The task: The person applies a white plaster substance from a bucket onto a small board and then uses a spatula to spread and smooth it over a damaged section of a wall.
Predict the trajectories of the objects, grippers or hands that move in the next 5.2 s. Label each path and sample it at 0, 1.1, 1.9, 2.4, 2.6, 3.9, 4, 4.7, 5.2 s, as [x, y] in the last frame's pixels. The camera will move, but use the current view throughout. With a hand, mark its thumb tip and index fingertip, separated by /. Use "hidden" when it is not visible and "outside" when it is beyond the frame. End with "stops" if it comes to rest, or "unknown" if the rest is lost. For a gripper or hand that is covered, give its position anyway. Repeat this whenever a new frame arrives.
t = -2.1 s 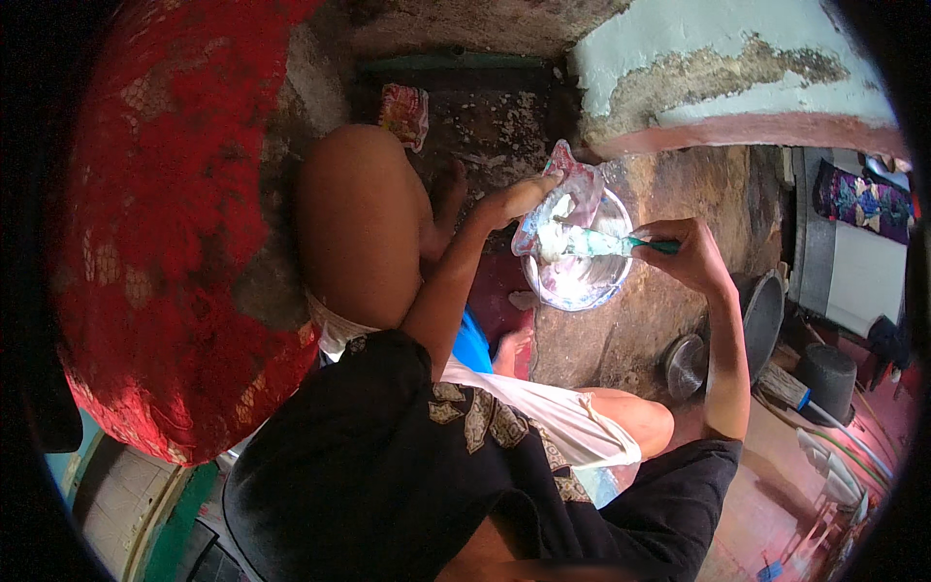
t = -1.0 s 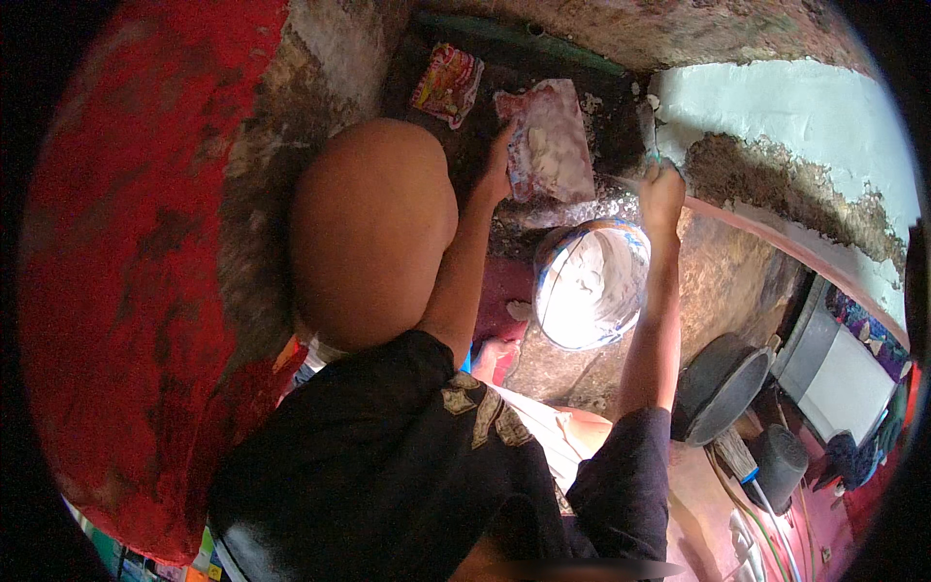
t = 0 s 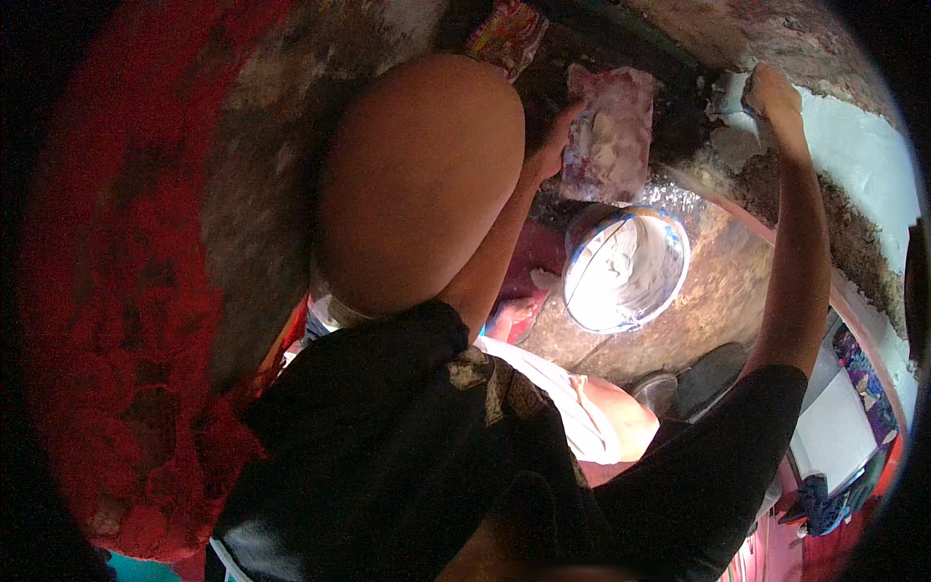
green-handled putty knife: [735, 93] [721, 91] [726, 94] [716, 87] [721, 86] [712, 90] [712, 89] [730, 85] [726, 90]
right hand: [754, 84]/[754, 71] [744, 100]/[742, 87] [753, 90]/[752, 81] [735, 92]/[737, 80] [738, 90]/[742, 79] [720, 83]/[728, 87] [719, 81]/[728, 83] [754, 80]/[755, 68] [753, 83]/[753, 73]

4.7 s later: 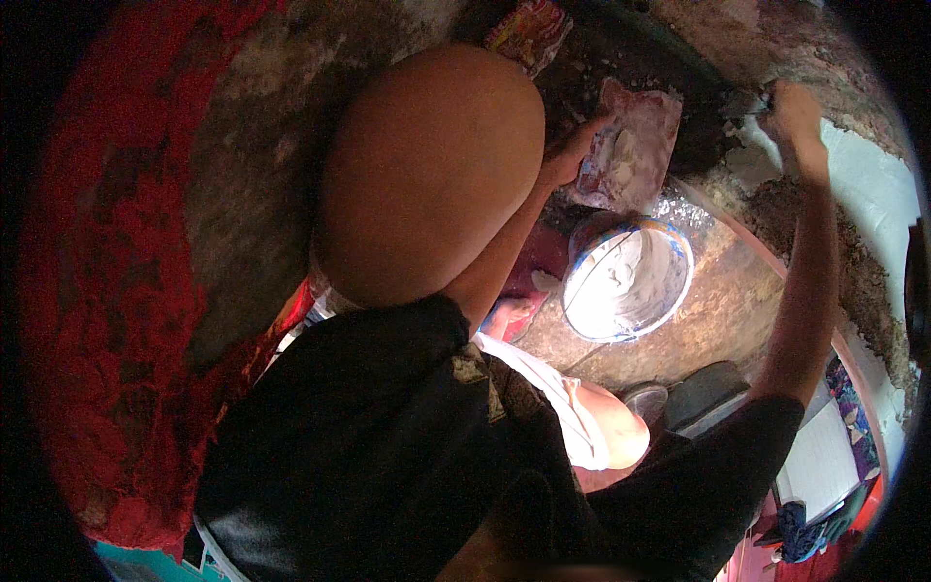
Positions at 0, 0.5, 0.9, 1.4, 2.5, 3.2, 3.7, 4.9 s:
red plaster-smeared plastic board: [628, 148] [628, 142] [627, 145] [628, 146] [613, 140] [620, 148] [621, 141] [702, 304]
green-handled putty knife: [751, 105] [746, 109] [759, 105] [737, 104] [746, 110] [776, 112] [755, 112] [739, 352]
left hand: [604, 116]/[609, 116] [600, 120]/[604, 113] [611, 131]/[599, 99] [600, 116]/[605, 123] [590, 107]/[598, 106] [598, 108]/[603, 111] [599, 106]/[609, 115] [715, 251]/[718, 274]
right hand: [776, 103]/[778, 91] [774, 105]/[775, 95] [793, 107]/[794, 92] [747, 101]/[757, 94] [770, 107]/[772, 98] [807, 121]/[809, 95] [778, 120]/[780, 110] [708, 383]/[727, 373]

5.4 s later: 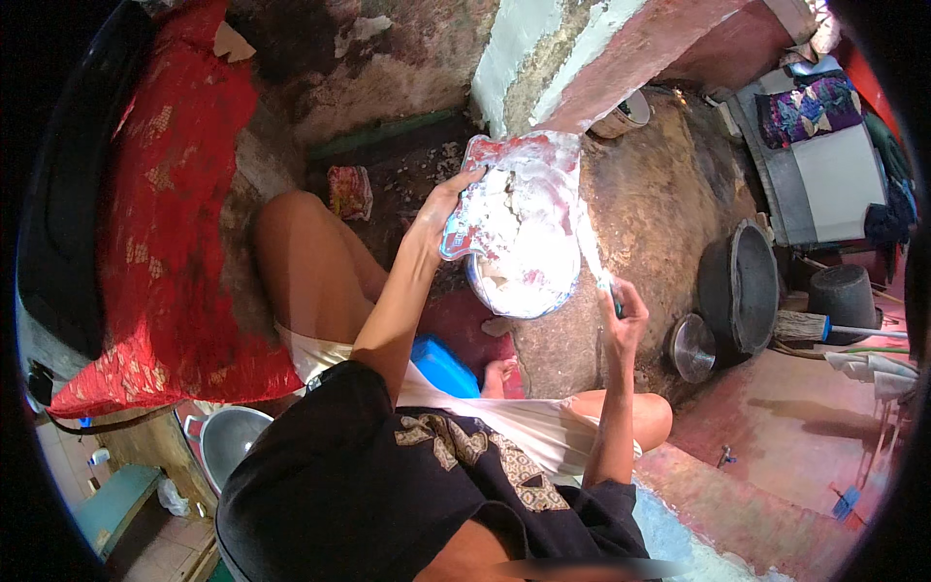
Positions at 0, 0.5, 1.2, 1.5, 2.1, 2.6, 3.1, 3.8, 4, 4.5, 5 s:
red plaster-smeared plastic board: [518, 201] [525, 239] [411, 184] [415, 183] [424, 187] [422, 186] [428, 183] stops
green-handled putty knife: [596, 262] [577, 286] [504, 170] [481, 105] [482, 84] [495, 69] [479, 71] [485, 90] [490, 75] [476, 99] [479, 107]
left hand: [481, 171]/[503, 176] [496, 195]/[514, 205] [374, 203]/[389, 193] [385, 202]/[395, 197] [390, 205]/[402, 200] [387, 204]/[401, 197] [393, 200]/[405, 194] stops
right hand: [599, 293]/[606, 278] [603, 307]/[592, 331] [531, 188]/[522, 168] [498, 96]/[493, 95] [493, 74]/[494, 67] [505, 51]/[502, 46] [493, 55]/[484, 43] [492, 75]/[493, 74] [493, 56]/[495, 54] [481, 82]/[483, 78] [481, 94]/[486, 91]

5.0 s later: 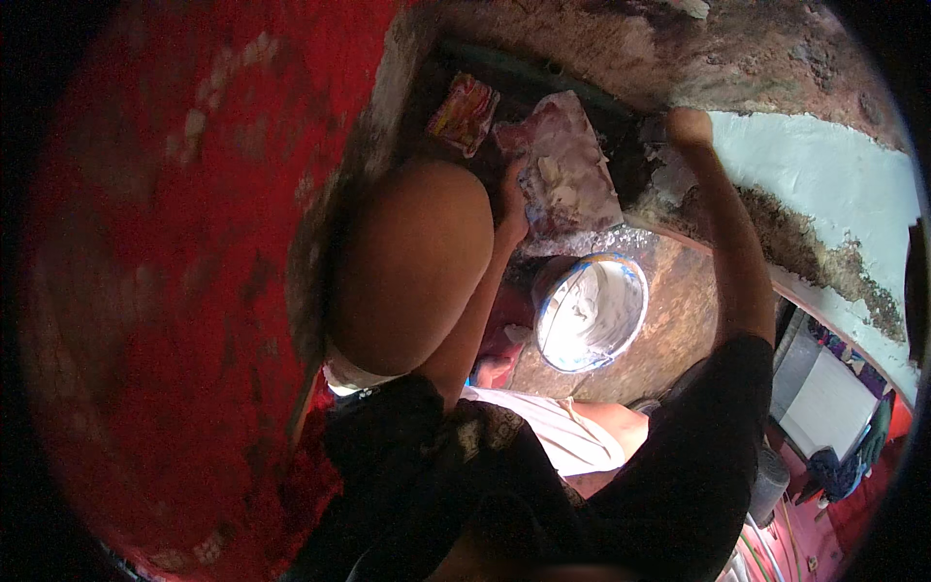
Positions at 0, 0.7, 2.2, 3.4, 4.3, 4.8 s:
red plaster-smeared plastic board: [560, 172] [623, 229] [652, 364] [577, 345] [636, 298] [627, 296]
green-handled putty knife: [656, 128] [715, 238] [699, 435] [644, 417] [633, 398] [614, 381]
left hand: [515, 161]/[529, 161] [590, 192]/[608, 204] [662, 328]/[667, 339] [614, 317]/[617, 325] [649, 268]/[646, 269] [619, 277]/[618, 271]
right hand: [669, 120]/[674, 120] [738, 289]/[743, 273] [667, 452]/[680, 449] [658, 439]/[665, 426] [632, 422]/[648, 409] [606, 398]/[620, 385]

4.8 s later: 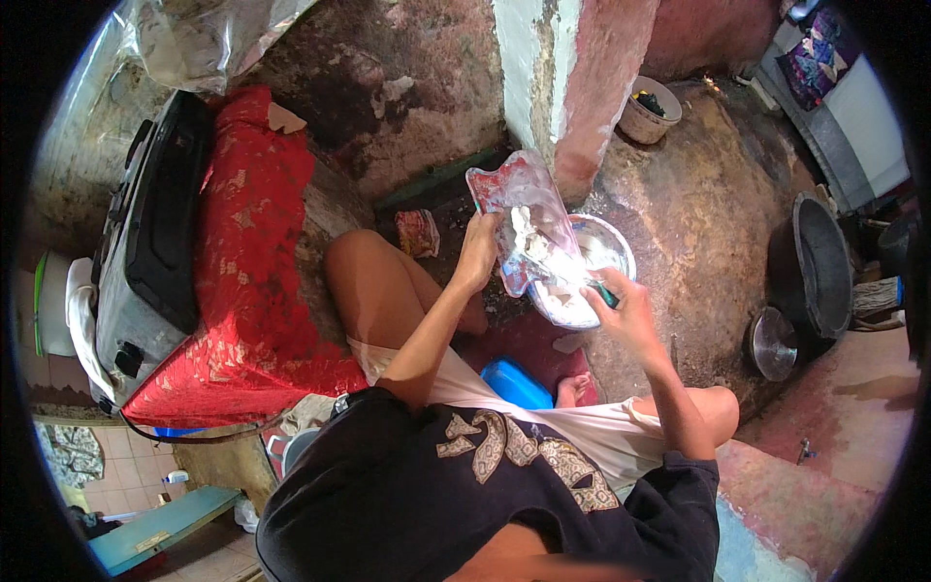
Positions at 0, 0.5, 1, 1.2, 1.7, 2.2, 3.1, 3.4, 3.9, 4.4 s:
red plaster-smeared plastic board: [527, 221] [530, 226] [511, 218] [519, 223] [526, 234] [537, 241] [521, 239] [531, 253] [529, 280] [560, 293]
green-handled putty knife: [579, 275] [575, 257] [622, 266] [603, 274] [576, 267] [601, 242] [616, 255] [603, 234] [525, 189] [516, 137]
left hand: [495, 214]/[509, 216] [509, 240]/[516, 234] [487, 225]/[502, 213] [501, 234]/[513, 221] [509, 248]/[523, 244] [510, 243]/[530, 235] [498, 241]/[519, 237] [502, 259]/[519, 254] [514, 300]/[524, 296] [545, 317]/[556, 314]
right hand: [588, 292]/[593, 276] [572, 270]/[577, 257] [648, 284]/[647, 260] [629, 296]/[630, 276] [590, 285]/[594, 267] [636, 272]/[618, 247] [647, 270]/[644, 256] [622, 267]/[627, 239] [547, 194]/[548, 184] [526, 129]/[522, 123]

